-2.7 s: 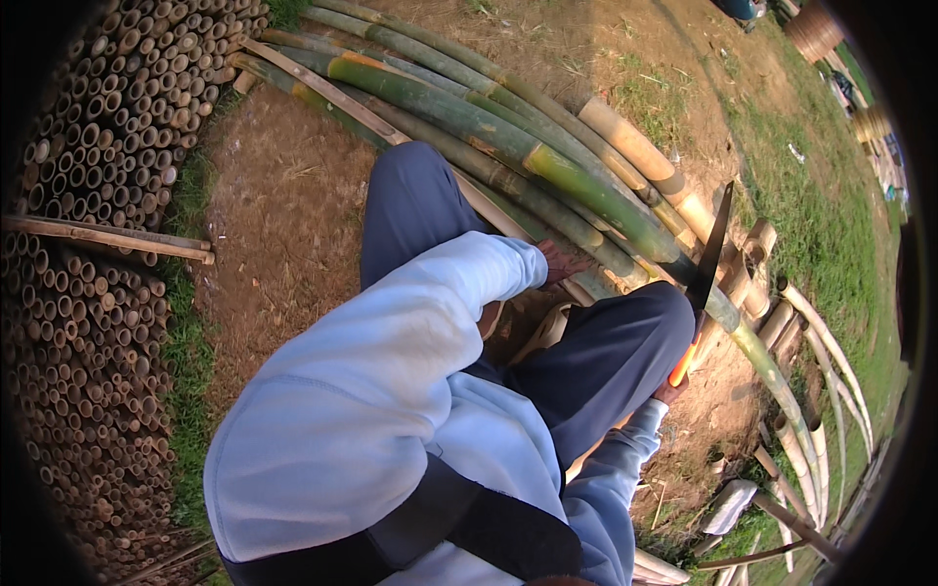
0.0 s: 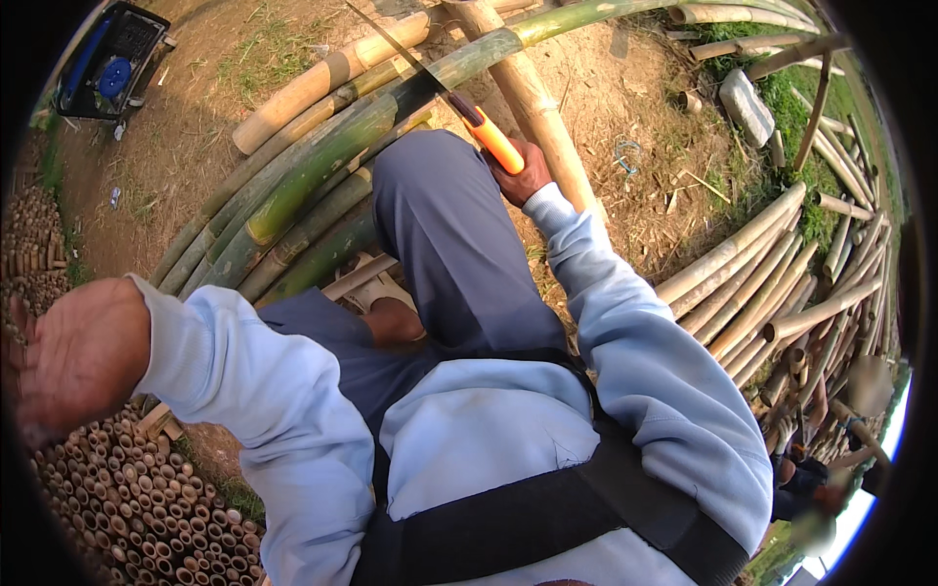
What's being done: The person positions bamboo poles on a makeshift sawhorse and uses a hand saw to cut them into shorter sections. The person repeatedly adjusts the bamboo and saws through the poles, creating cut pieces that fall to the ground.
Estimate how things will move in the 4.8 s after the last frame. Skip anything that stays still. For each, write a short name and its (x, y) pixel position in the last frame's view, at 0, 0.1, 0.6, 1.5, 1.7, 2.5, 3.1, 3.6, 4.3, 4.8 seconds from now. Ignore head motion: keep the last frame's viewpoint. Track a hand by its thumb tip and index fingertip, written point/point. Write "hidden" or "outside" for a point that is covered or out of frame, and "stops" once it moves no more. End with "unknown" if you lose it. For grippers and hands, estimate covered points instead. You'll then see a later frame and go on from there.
hand saw with orange handle: (457, 103) (458, 105) (465, 113) (546, 224) (483, 128) (539, 205) (530, 190) (516, 169) (461, 111) (460, 113)
long green bamboo pole: (344, 144) (344, 144) (373, 143) (380, 140) (377, 134) (381, 140) (382, 141) (382, 140) (379, 139) (371, 144)
left hand: (57, 240)/(34, 208) (232, 117)/(194, 99) (370, 158)/(340, 129) (366, 158)/(340, 137) stops
right hand: (480, 160)/(488, 154) (481, 162)/(490, 157) (486, 170)/(492, 165) (557, 267)/(555, 242) (517, 198)/(520, 196) (550, 254)/(548, 233) (543, 237)/(541, 222) (533, 221)/(534, 211) (498, 183)/(505, 182) (484, 177)/(493, 170)

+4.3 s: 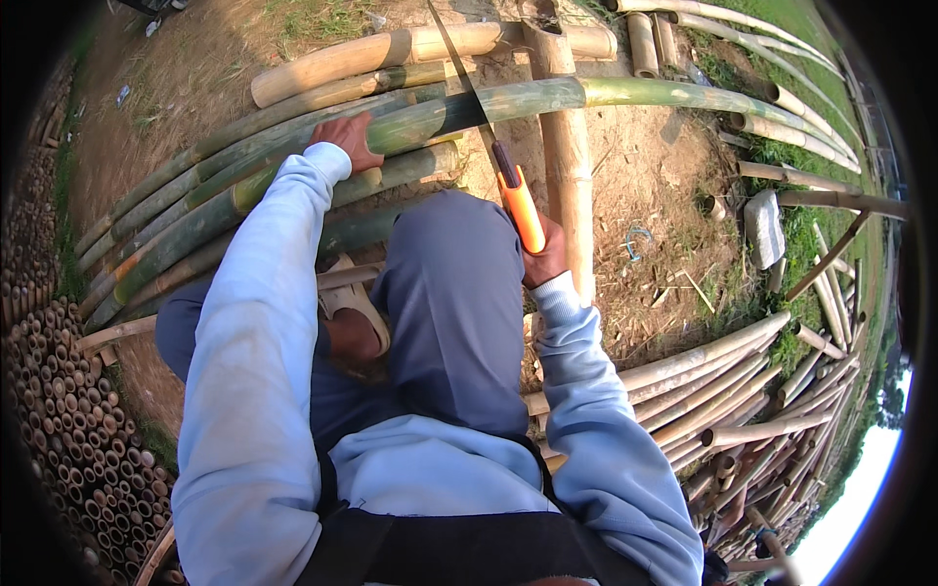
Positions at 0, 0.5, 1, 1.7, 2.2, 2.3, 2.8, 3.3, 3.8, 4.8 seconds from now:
hand saw with orange handle: (498, 149) (496, 152) (498, 162) (508, 155) (508, 178) (494, 141) (507, 173) (523, 229) (489, 168) (476, 126)
long green bamboo pole: (399, 132) (393, 133) (391, 145) (402, 134) (398, 137) (399, 136) (400, 139) (395, 141) (385, 117) (407, 110)
left hand: (379, 160)/(365, 121) (380, 160)/(363, 126) (377, 170)/(360, 139) (378, 163)/(364, 129) (378, 166)/(365, 129) (378, 166)/(365, 127) (377, 169)/(363, 132) (376, 168)/(362, 134) (366, 141)/(352, 113) (376, 144)/(363, 104)
right hand: (507, 239)/(514, 238) (496, 228)/(507, 223) (500, 232)/(509, 213) (512, 236)/(521, 230) (516, 255)/(523, 247) (506, 228)/(513, 220) (523, 255)/(526, 245) (526, 295)/(532, 278) (488, 224)/(500, 216) (502, 201)/(506, 191)

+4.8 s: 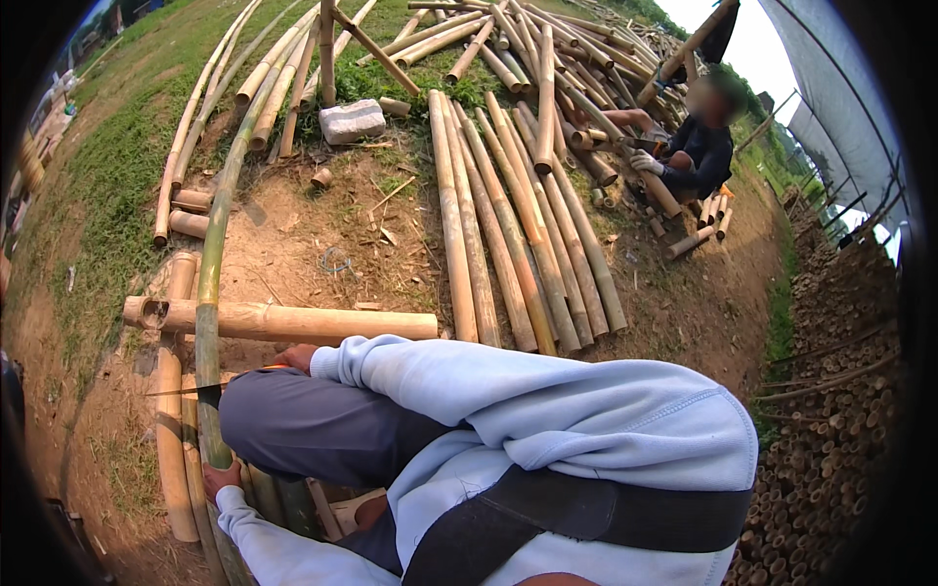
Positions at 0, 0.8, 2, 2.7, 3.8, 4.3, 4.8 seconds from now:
hand saw with orange handle: (220, 387) (227, 376) (222, 378) (223, 380) (244, 377) (280, 372) (285, 369)
long green bamboo pole: (214, 432) (229, 465) (229, 465) (236, 485) (223, 438) stops
left hand: (236, 462)/(207, 463) (313, 468)/(292, 459) (311, 484)/(305, 493) (265, 462)/(242, 464) (236, 449)/(212, 445) (233, 449)/(207, 444) (233, 453)/(205, 448)
right hand: (275, 378)/(272, 373) (292, 379)/(283, 361) (294, 373)/(287, 361) (282, 378)/(277, 368) (306, 381)/(298, 373) (333, 377)/(322, 370) (327, 378)/(319, 372)

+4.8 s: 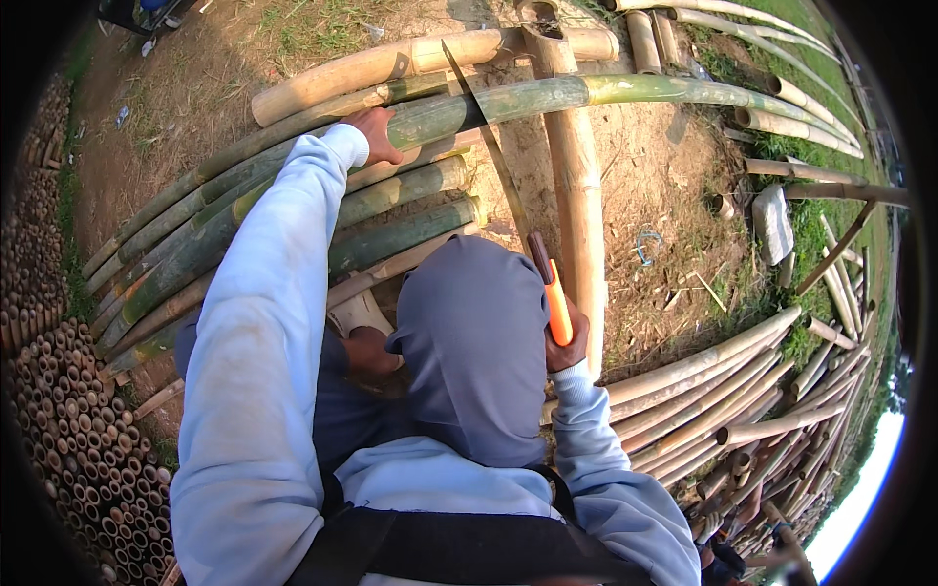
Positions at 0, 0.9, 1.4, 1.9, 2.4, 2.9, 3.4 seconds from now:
hand saw with orange handle: (532, 237) (503, 172) (495, 150) (491, 140) (557, 298) (643, 316) (620, 275)
long green bamboo pole: (407, 127) (398, 128) (397, 128) (399, 147) (354, 154) (290, 243) (253, 250)
left hand: (394, 160)/(386, 114) (391, 158)/(385, 117) (394, 161)/(385, 118) (399, 178)/(391, 134) (379, 172)/(369, 128) (398, 220)/(392, 187) (395, 205)/(393, 168)
right hand: (533, 300)/(537, 285) (507, 256)/(518, 244) (503, 233)/(514, 230) (498, 220)/(510, 217) (559, 372)/(566, 366) (606, 371)/(612, 368) (558, 315)/(579, 303)

